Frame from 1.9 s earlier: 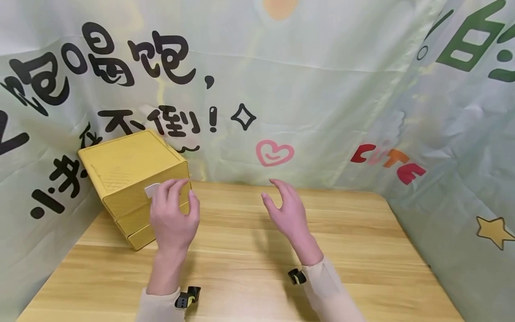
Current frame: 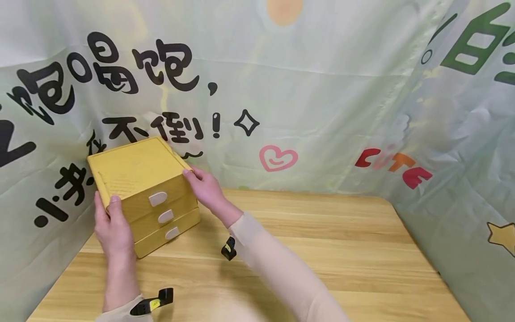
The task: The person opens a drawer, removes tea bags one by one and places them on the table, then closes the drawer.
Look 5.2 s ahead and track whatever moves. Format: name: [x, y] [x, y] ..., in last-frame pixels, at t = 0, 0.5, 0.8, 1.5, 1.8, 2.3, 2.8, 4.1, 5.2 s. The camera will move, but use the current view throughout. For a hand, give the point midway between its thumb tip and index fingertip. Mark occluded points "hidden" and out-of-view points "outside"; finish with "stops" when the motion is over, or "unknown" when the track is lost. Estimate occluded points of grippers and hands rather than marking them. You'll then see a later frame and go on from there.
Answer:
yellow three-drawer storage box: [147, 193] [163, 196] [180, 197] [231, 195] [250, 194] [263, 190] [264, 189] [266, 185] [266, 185]
yellow drawer with white handle: [155, 199] [167, 203] [181, 207] [230, 206] [250, 204] [264, 199] stops
left hand: [105, 194] [118, 193] [136, 190] [196, 183] [219, 180] [235, 174] [235, 174] [235, 176] [277, 199]
right hand: [189, 166] [203, 176] [218, 184] [270, 191] [290, 192] [303, 188] [303, 189] [307, 189] [303, 196]

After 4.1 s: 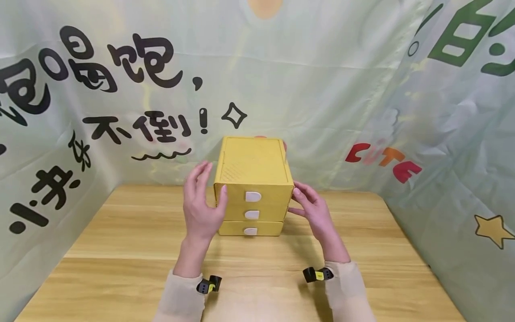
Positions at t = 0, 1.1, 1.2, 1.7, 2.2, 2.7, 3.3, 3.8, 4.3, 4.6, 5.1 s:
yellow drawer with white handle: [253, 196] [254, 196] [254, 196] [255, 197] [255, 198] [255, 200] [254, 204] [256, 210] [256, 215] stops
left hand: [222, 175] [266, 197] [265, 197] [264, 198] [263, 200] [265, 205] [263, 212] [263, 223] [265, 236] [265, 241] [269, 237]

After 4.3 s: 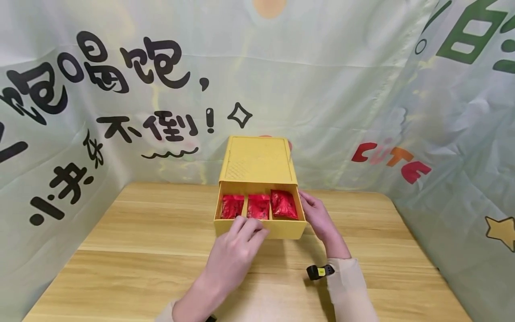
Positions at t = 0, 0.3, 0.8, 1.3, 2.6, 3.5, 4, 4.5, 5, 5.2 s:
left hand: [268, 233] [268, 238] [271, 234] [252, 202] [245, 215] [243, 215] [241, 216] [244, 215] [244, 199] [242, 193]

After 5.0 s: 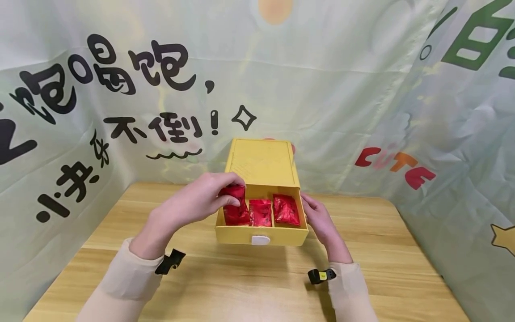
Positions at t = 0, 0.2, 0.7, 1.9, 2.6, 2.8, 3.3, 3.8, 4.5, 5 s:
red foil tea bag: [235, 206] [234, 201] [223, 187] [187, 190] [179, 186] [177, 188] [169, 202] [170, 201] [175, 201] [175, 201]
left hand: [246, 201] [245, 195] [229, 176] [195, 182] [189, 182] [186, 183] [177, 197] stops

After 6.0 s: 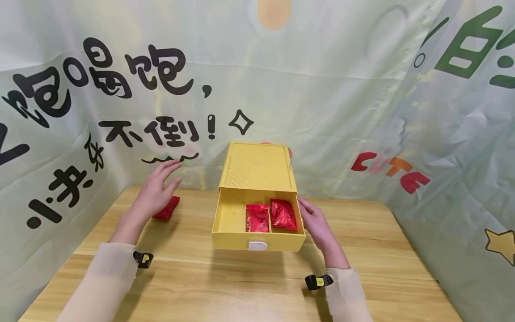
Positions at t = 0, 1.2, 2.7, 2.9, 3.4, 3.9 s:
left hand: [185, 171] [246, 197] [270, 230] [270, 230] [268, 222] [266, 220]

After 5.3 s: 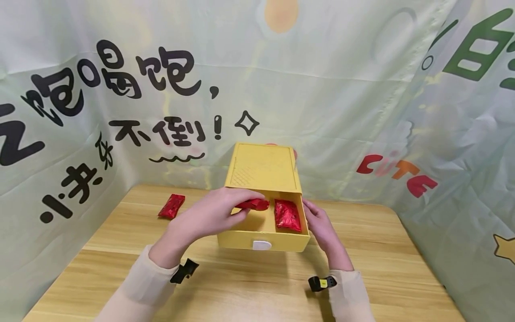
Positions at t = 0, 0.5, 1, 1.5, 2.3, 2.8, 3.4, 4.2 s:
red foil tea bag: [253, 205] [241, 197] [215, 186] [193, 181] [190, 189] [193, 197] [193, 204] [191, 206]
left hand: [261, 208] [244, 201] [217, 189] [196, 183] [192, 188] [196, 196] [197, 204] [200, 212]

